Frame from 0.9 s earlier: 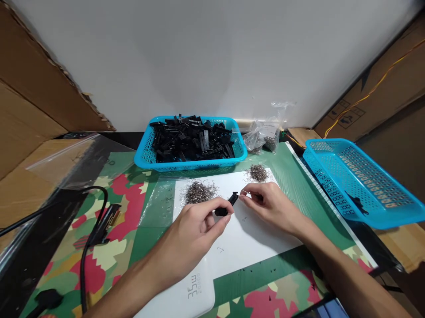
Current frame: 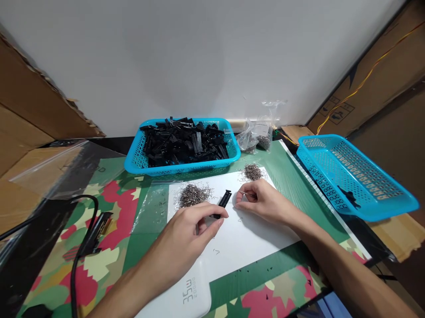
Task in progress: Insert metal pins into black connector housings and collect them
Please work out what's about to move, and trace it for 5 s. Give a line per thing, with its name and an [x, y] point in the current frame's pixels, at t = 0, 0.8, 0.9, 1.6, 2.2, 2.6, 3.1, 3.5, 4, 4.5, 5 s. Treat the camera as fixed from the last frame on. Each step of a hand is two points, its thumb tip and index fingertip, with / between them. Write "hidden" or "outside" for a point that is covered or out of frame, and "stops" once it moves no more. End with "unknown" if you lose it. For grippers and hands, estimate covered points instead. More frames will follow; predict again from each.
black connector housing: [222, 203] [229, 214] [229, 215] [230, 218] [225, 212] [224, 210] [222, 206] [222, 207] [226, 207] stops
thin metal pin: hidden [242, 195] [242, 197] hidden hidden hidden hidden hidden [236, 193] stops
left hand: [224, 218]/[229, 214] [228, 226]/[240, 224] [228, 227]/[238, 230] [225, 233]/[237, 235] [223, 224]/[232, 224] [222, 219]/[230, 220] [218, 210]/[218, 225] [217, 211]/[218, 228] [222, 216]/[221, 231] [221, 217]/[218, 233] [220, 217]/[217, 233]
right hand: [238, 205]/[238, 207] [240, 207]/[238, 209] [240, 207]/[238, 209] [237, 208]/[238, 211] [231, 203]/[228, 206] [235, 208]/[230, 207] [235, 196]/[234, 203] [240, 180]/[235, 188] [234, 180]/[235, 196] [233, 183]/[234, 199] [234, 185]/[235, 202]

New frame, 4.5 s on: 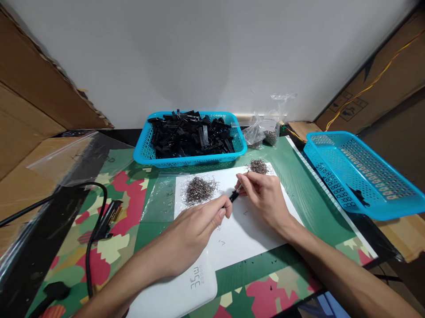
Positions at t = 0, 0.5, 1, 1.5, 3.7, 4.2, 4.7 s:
left hand: [227, 208]/[223, 224] [225, 209]/[221, 224] [227, 208]/[223, 225] [226, 206]/[224, 222] [212, 201]/[214, 208] [208, 208]/[208, 222] [207, 189]/[200, 185]
right hand: [239, 176]/[239, 192] [240, 178]/[240, 195] [241, 180]/[246, 201] [238, 182]/[241, 200] [297, 147]/[293, 155] [215, 145]/[207, 144] [230, 187]/[221, 190]

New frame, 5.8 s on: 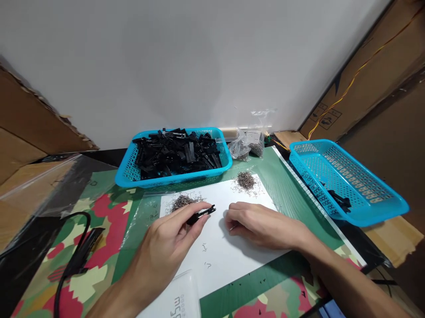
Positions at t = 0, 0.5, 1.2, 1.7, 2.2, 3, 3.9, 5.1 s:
black connector housing: [201, 215] [209, 223] [204, 207] [204, 203] [209, 210] [212, 212] [219, 214] [217, 225]
left hand: [207, 219]/[209, 210] [216, 231]/[219, 236] [208, 219]/[211, 219] [205, 217]/[213, 216] [210, 225]/[204, 202] [210, 228]/[207, 203] [212, 225]/[215, 205] [207, 232]/[210, 229]
right hand: [235, 229]/[234, 233] [222, 236]/[216, 222] [213, 221]/[214, 225] [214, 221]/[216, 221] [227, 222]/[220, 228] [220, 231]/[214, 235] [228, 216]/[220, 221] [215, 200]/[213, 212]

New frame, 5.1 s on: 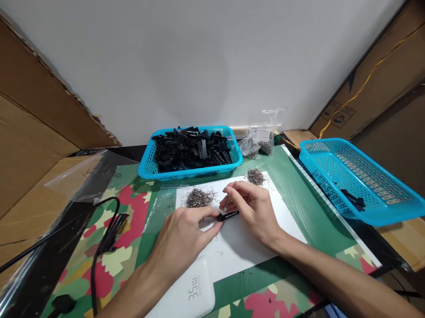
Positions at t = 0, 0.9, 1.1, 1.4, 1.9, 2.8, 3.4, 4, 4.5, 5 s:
black connector housing: [228, 216] [224, 218] [222, 216] [223, 214] [208, 189] [200, 192] [201, 193] [210, 198] [212, 200] [213, 202]
thin metal pin: [227, 204] [230, 200] [230, 201] hidden hidden [216, 246] hidden hidden hidden hidden
left hand: [218, 221]/[220, 219] [215, 222]/[219, 223] [215, 220]/[219, 225] [214, 218]/[222, 220] [209, 195]/[200, 197] [203, 195]/[199, 193] [205, 196]/[203, 195] [215, 206]/[216, 200] [216, 208]/[217, 199] [217, 209]/[217, 200]
right hand: [227, 190]/[225, 202] [225, 205]/[221, 217] [226, 206]/[220, 217] [223, 208]/[220, 220] [231, 213]/[229, 226] [222, 254]/[216, 258] [235, 206]/[228, 205] [249, 198]/[240, 199] [254, 186]/[249, 186] [257, 193]/[251, 195]

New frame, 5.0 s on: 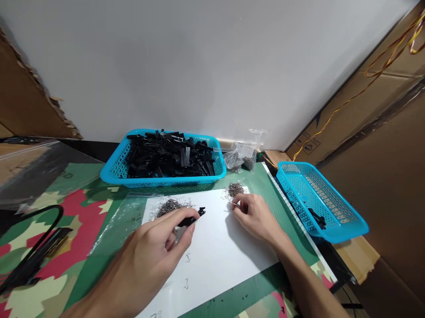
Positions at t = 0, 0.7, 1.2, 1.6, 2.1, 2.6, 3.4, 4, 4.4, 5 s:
black connector housing: [192, 218] [201, 225] [207, 233] [213, 239] stops
left hand: [195, 226]/[195, 216] [202, 234]/[208, 223] unknown
right hand: [238, 210]/[232, 212] [223, 216]/[223, 219] [223, 225]/[216, 215] [226, 227]/[217, 222] [221, 225]/[212, 225] [230, 207]/[221, 212] [229, 206]/[226, 214] [222, 228]/[220, 230] [225, 229]/[219, 231] [225, 228]/[225, 239]

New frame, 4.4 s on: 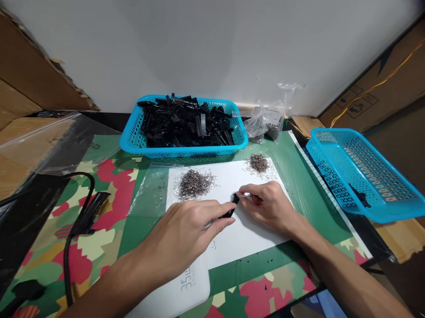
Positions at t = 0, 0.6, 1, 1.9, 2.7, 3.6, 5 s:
black connector housing: [230, 207] [231, 207] [232, 207] [232, 206] [233, 206] [226, 197] hidden
left hand: [230, 218]/[236, 211] [230, 218]/[237, 209] [230, 220]/[237, 210] [228, 219]/[235, 214] [225, 221]/[235, 214] [218, 207]/[231, 190] [205, 212]/[207, 224]
right hand: [244, 197]/[238, 199] [244, 197]/[245, 206] [246, 198]/[240, 205] [252, 179]/[242, 180] [239, 185]/[238, 194] [231, 197]/[227, 193] [199, 139]/[201, 132]

